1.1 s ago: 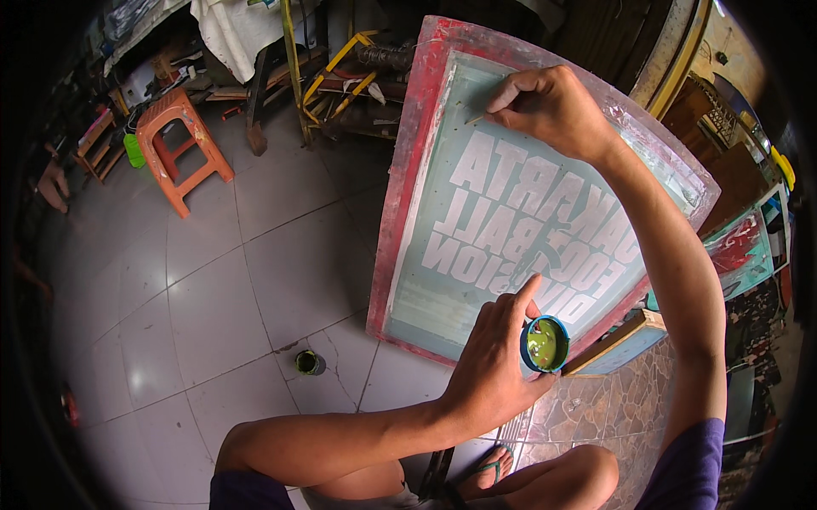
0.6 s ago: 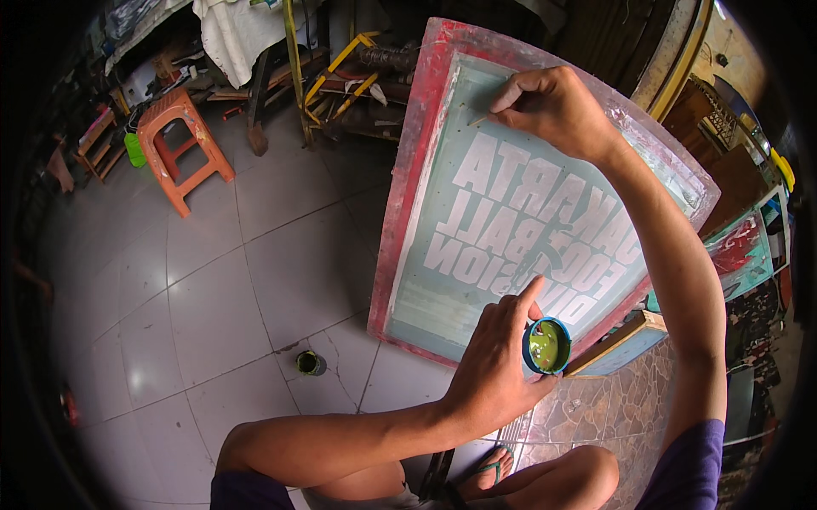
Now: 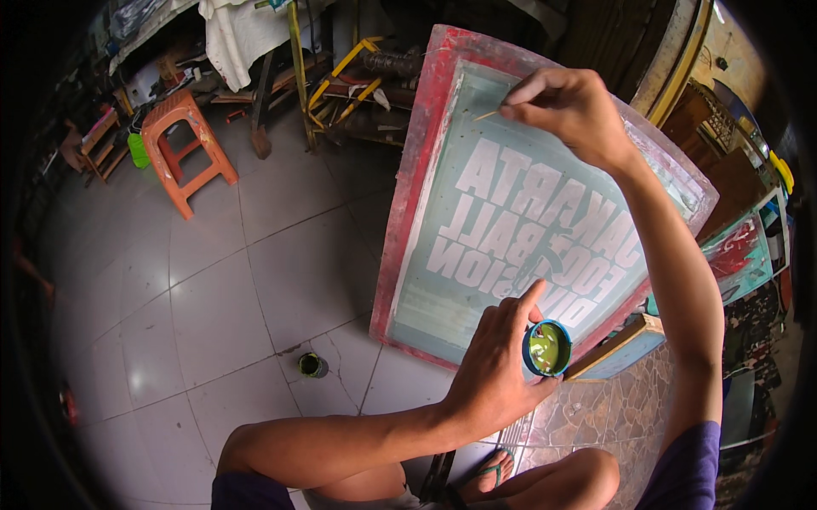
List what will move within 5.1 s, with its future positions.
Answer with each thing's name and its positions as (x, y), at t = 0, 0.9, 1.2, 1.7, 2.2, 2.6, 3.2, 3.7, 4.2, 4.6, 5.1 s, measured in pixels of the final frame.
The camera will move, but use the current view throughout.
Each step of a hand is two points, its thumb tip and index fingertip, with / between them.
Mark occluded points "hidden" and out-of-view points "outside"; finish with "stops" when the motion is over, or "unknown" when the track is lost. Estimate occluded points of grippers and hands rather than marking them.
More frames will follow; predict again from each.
small blue cup of green paste: (546, 348) (545, 335) (552, 339) (554, 334) (549, 334) (537, 362) (528, 417) (577, 459) (597, 410) (569, 410) (565, 401)
thin wooden stick: (489, 115) (573, 318) (583, 322) (578, 321) (559, 328) (597, 290) (500, 252) (509, 188) (545, 249) (667, 244) (646, 231)
left hand: (546, 376)/(536, 279) (551, 362)/(531, 268) (556, 367)/(537, 272) (558, 364)/(541, 270) (553, 361)/(540, 269) (536, 387)/(539, 305) (521, 435)/(541, 365) (561, 487)/(617, 400) (583, 444)/(604, 350) (551, 445)/(582, 352) (550, 438)/(576, 346)
right hand: (512, 116)/(511, 111) (586, 314)/(598, 286) (598, 318)/(612, 309) (590, 320)/(602, 311) (571, 334)/(578, 328) (593, 310)/(615, 313) (506, 279)/(517, 279) (512, 217)/(525, 222) (539, 265)/(548, 275) (666, 262)/(672, 270) (649, 250)/(656, 255)

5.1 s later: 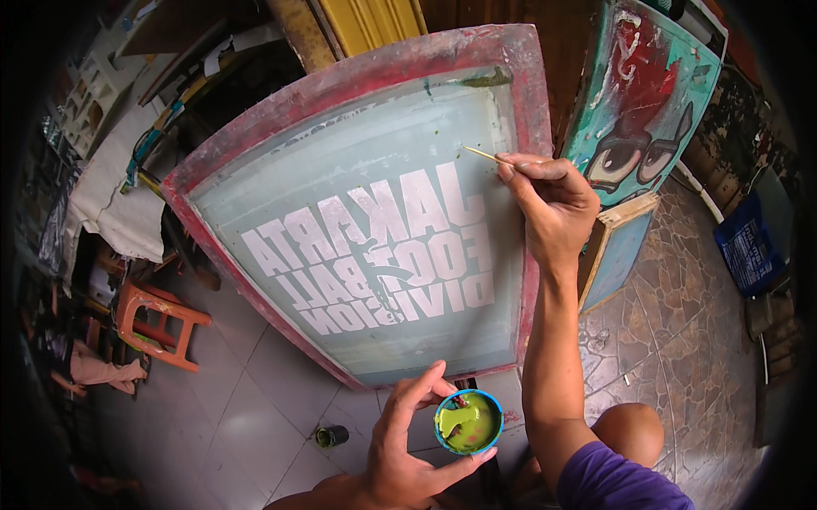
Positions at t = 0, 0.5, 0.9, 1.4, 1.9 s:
small blue cup of green paste: (467, 422) (467, 423) (464, 422) (462, 421) (412, 384)
thin wooden stick: (484, 154) (481, 152) (489, 151) (480, 152) (506, 260)
left hand: (484, 456)/(439, 365) (482, 454)/(437, 364) (481, 452)/(434, 365) (482, 448)/(434, 365) (440, 412)/(366, 336)
right hand: (507, 171)/(519, 170) (505, 170)/(515, 170) (510, 168)/(522, 168) (503, 169)/(514, 168) (531, 268)/(552, 256)

